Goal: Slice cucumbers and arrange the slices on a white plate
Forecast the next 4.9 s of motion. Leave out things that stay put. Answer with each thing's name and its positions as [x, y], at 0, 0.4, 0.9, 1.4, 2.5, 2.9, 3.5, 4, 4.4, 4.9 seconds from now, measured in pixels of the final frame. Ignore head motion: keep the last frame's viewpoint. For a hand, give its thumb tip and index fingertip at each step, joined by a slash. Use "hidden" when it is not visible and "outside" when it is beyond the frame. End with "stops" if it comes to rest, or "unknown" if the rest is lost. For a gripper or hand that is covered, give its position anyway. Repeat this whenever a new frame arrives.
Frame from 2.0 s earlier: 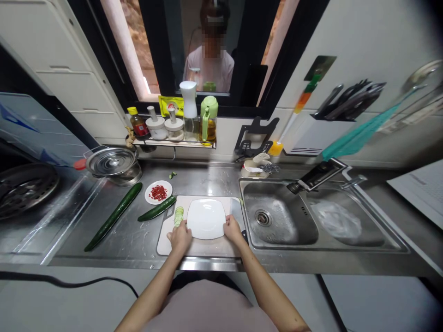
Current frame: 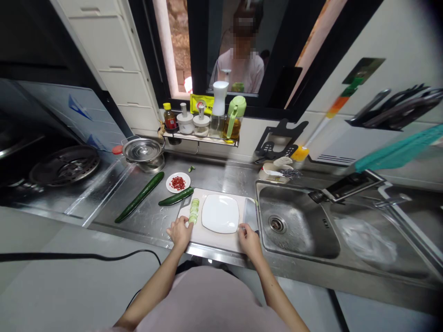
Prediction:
thin cucumber slice: [192, 220] [199, 217] [216, 214] [220, 212] [221, 206] [220, 206] [219, 202] stops
left hand: [191, 223]/[188, 222] [199, 213]/[196, 214] [217, 211]/[213, 209] [220, 207]/[217, 204] [224, 208]/[218, 199] [222, 208]/[219, 201] [218, 204]/[219, 197] [218, 202]/[220, 195] stops
right hand: [241, 230]/[239, 226] [235, 225]/[233, 222] [220, 211]/[218, 212] [225, 212]/[220, 210] [226, 212]/[224, 214] [224, 212]/[223, 213] [224, 207]/[222, 209] [224, 205]/[224, 205] stops

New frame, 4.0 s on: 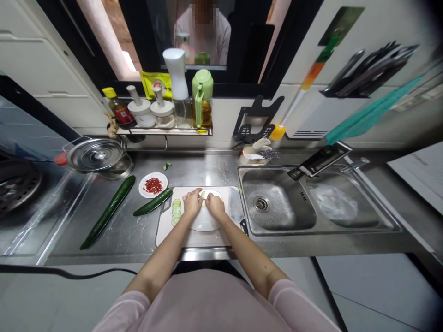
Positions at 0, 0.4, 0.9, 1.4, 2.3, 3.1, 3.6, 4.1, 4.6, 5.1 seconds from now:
thin cucumber slice: hidden hidden hidden hidden hidden [176, 222] [176, 223] [195, 218] [202, 218] [208, 221]
left hand: [201, 198]/[202, 190] [202, 197]/[204, 194] [202, 196]/[203, 193] [202, 196]/[202, 192] [192, 191]/[192, 188] [172, 228]/[167, 223] [173, 226]/[171, 224] [190, 217]/[188, 210] [199, 219]/[199, 214] [201, 214]/[203, 211]
right hand: [208, 199]/[208, 199] [206, 202]/[205, 201] [207, 203]/[205, 199] [207, 202]/[205, 199] [214, 202]/[213, 197] [231, 216]/[227, 212] [225, 220]/[221, 216] [205, 213]/[203, 206] [204, 215]/[203, 217] [210, 214]/[209, 218]

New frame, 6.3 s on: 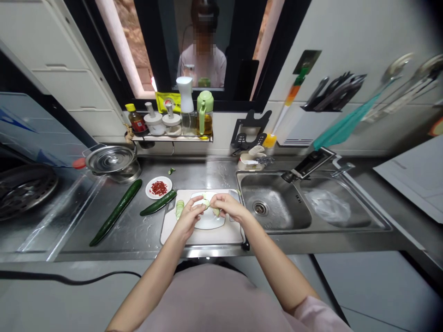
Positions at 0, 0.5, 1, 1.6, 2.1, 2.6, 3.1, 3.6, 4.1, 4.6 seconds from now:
left hand: [206, 205]/[203, 197] [203, 203]/[201, 196] [200, 201]/[201, 198] [200, 199]/[201, 198] [199, 199]/[201, 198] [200, 197]/[199, 197] [204, 197]/[202, 199] [201, 194]/[200, 196] [186, 196]/[185, 197] [190, 220]/[188, 220]
right hand: [212, 205]/[211, 206] [211, 201]/[210, 201] [210, 196]/[208, 197] [209, 195]/[208, 196] [209, 196]/[208, 195] [216, 193]/[216, 193] [213, 196]/[215, 195] [217, 190]/[218, 193] [229, 195]/[227, 197] [235, 206]/[234, 207]

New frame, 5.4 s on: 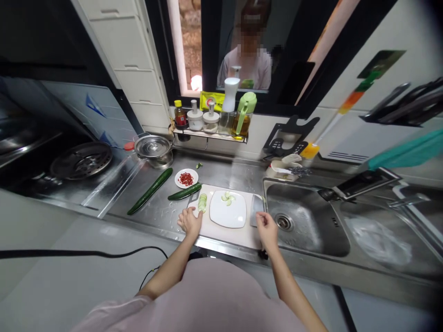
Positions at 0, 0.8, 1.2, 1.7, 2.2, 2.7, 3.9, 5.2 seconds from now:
thin cucumber slice: [201, 208] [215, 202] [234, 198] [236, 197] [235, 194] [236, 194] [240, 207] [241, 210]
left hand: [200, 211]/[195, 209] [214, 201]/[212, 200] [233, 194]/[230, 191] [232, 188]/[231, 191] [235, 191]/[229, 184] [236, 193]/[231, 183] [238, 209]/[241, 204] [238, 208]/[238, 207]
right hand: [258, 214]/[257, 215] [249, 209]/[247, 210] [238, 194]/[236, 192] [241, 193]/[237, 195] [238, 194]/[234, 194] [238, 195]/[237, 198] [242, 212]/[241, 214] [243, 218]/[241, 214]

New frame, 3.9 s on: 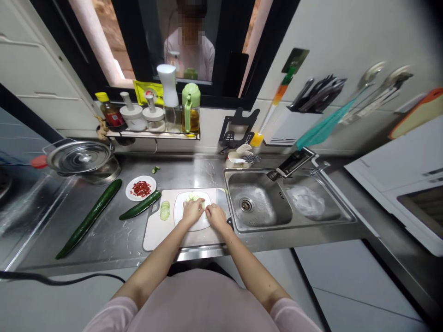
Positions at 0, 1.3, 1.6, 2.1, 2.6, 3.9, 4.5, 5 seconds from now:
thin cucumber slice: hidden hidden hidden hidden hidden [165, 215] [163, 213] [179, 208]
left hand: [202, 208]/[204, 201] [202, 207]/[202, 205] [202, 207]/[202, 205] [202, 207]/[202, 204] [201, 206]/[201, 205] [161, 219]/[156, 218] [164, 217]/[162, 216] [178, 207]/[174, 206]
right hand: [207, 210]/[206, 211] [208, 216]/[206, 212] [208, 216]/[206, 212] [208, 216]/[206, 212] [208, 215]/[206, 212] [223, 206]/[220, 203] [218, 209]/[215, 206] [201, 207]/[199, 203]

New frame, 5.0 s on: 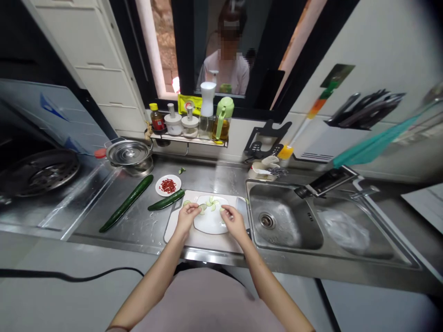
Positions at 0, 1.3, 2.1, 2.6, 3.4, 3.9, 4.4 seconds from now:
thin cucumber slice: [201, 208] [217, 205] [219, 206] [223, 213] stops
left hand: [201, 207]/[197, 206] [218, 209]/[214, 200] [220, 208]/[217, 198] [220, 211]/[216, 210] [218, 215]/[218, 214] [218, 214]/[218, 213] [222, 213]/[221, 213]
right hand: [223, 211]/[221, 207] [219, 211]/[219, 215] [221, 209]/[222, 214] [226, 210]/[227, 213] [227, 212]/[227, 212] [229, 210]/[231, 211] [231, 214]/[232, 216]

